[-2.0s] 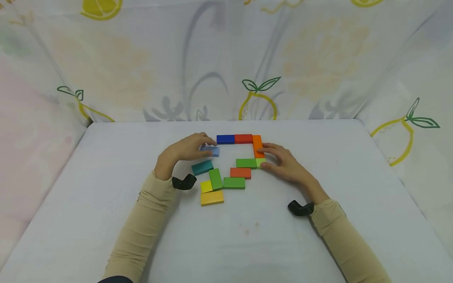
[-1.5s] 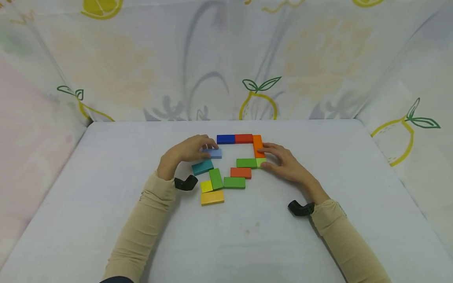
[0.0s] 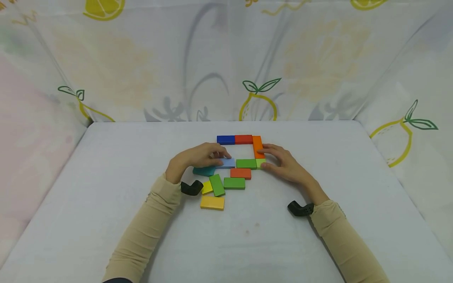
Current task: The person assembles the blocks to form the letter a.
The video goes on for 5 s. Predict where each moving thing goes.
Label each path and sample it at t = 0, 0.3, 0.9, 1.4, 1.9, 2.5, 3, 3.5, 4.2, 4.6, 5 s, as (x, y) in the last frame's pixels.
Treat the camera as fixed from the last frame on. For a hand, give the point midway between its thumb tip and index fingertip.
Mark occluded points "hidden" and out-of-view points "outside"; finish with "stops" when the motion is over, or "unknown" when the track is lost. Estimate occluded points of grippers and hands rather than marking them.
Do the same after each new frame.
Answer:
red-orange block: (241, 174) (241, 174) (241, 174) (241, 174) (241, 174) (241, 174) (241, 174) (241, 174) (240, 173) (251, 182) (256, 183)
left hand: (223, 162) (224, 164) (225, 164) (230, 154) (234, 152) (233, 152) (234, 151) (222, 149) (201, 170) stops

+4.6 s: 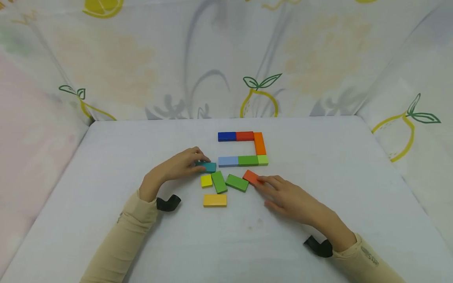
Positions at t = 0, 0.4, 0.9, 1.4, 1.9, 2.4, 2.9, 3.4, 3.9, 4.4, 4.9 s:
red-orange block: (253, 178) (258, 179) (259, 181) (260, 181) (261, 180) (262, 178) (264, 177) stops
left hand: (203, 167) (203, 167) (202, 161) stops
right hand: (255, 194) (259, 196) (259, 186) (259, 185) (259, 186) (261, 185) (262, 183) (262, 180) stops

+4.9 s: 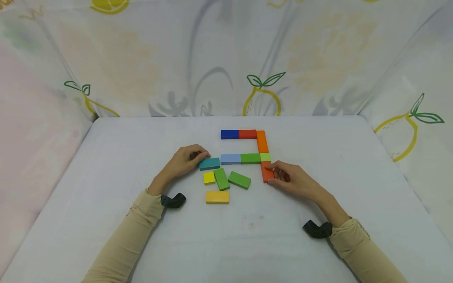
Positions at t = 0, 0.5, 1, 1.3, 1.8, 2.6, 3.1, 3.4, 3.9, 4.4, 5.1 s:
green block: (222, 179) (222, 179) (222, 179) (222, 179) (222, 179) (222, 180) (224, 187) stops
left hand: (203, 156) (205, 159) (207, 161) (208, 161) (209, 160) (211, 160) stops
right hand: (264, 177) (264, 174) (251, 179) (239, 187) (235, 188) (222, 193) (226, 197) stops

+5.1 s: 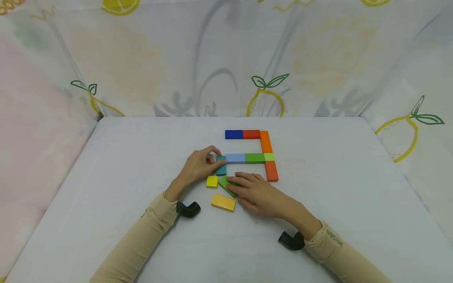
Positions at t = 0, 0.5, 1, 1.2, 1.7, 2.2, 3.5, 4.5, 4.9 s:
green block: hidden hidden (244, 179) (246, 181) (251, 188) (249, 192) stops
small yellow square block: (212, 182) (212, 182) (212, 182) (212, 182) hidden hidden (213, 181) (210, 175) (212, 169)
golden yellow block: (224, 203) (224, 203) (224, 203) (224, 203) (224, 203) (224, 203) (224, 202) (245, 210) (248, 209)
left hand: (219, 160) (218, 160) (216, 151) (222, 158) (231, 190) (229, 189) (204, 184) (203, 178) (206, 172)

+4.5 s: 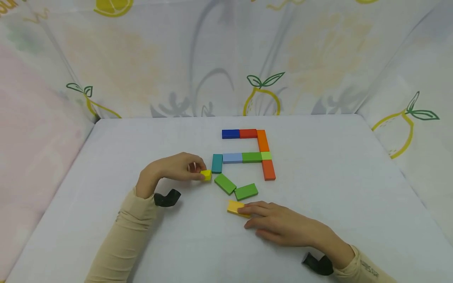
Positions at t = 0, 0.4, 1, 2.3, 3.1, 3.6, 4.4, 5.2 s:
small yellow square block: (206, 175) (208, 169) (211, 160) (225, 155) (234, 161) (239, 165) (250, 173) (257, 183)
golden yellow block: (239, 209) (242, 208) (244, 208) (260, 208) (266, 206) (270, 203) (276, 198) (280, 198)
left hand: (200, 178) (202, 172) (206, 163) (220, 158) (229, 163) (234, 166) (245, 176) (253, 185)
right hand: (248, 232) (251, 231) (251, 232) (258, 210) (264, 210) (268, 207) (274, 203) (277, 203)

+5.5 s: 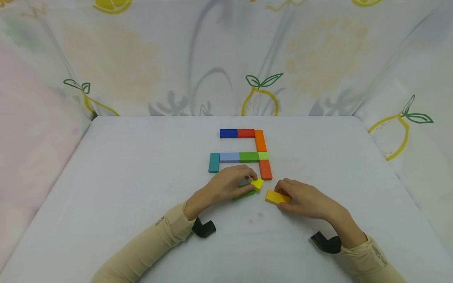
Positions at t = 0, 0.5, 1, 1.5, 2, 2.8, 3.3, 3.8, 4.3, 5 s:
left hand: (252, 186) (257, 185) (258, 187) (258, 186) (258, 187) (243, 153) (237, 141) (234, 140) (226, 158) (218, 156)
right hand: (275, 202) (275, 200) (275, 199) (275, 199) (273, 194) (266, 158) (251, 142) (247, 141) (262, 151) (264, 159)

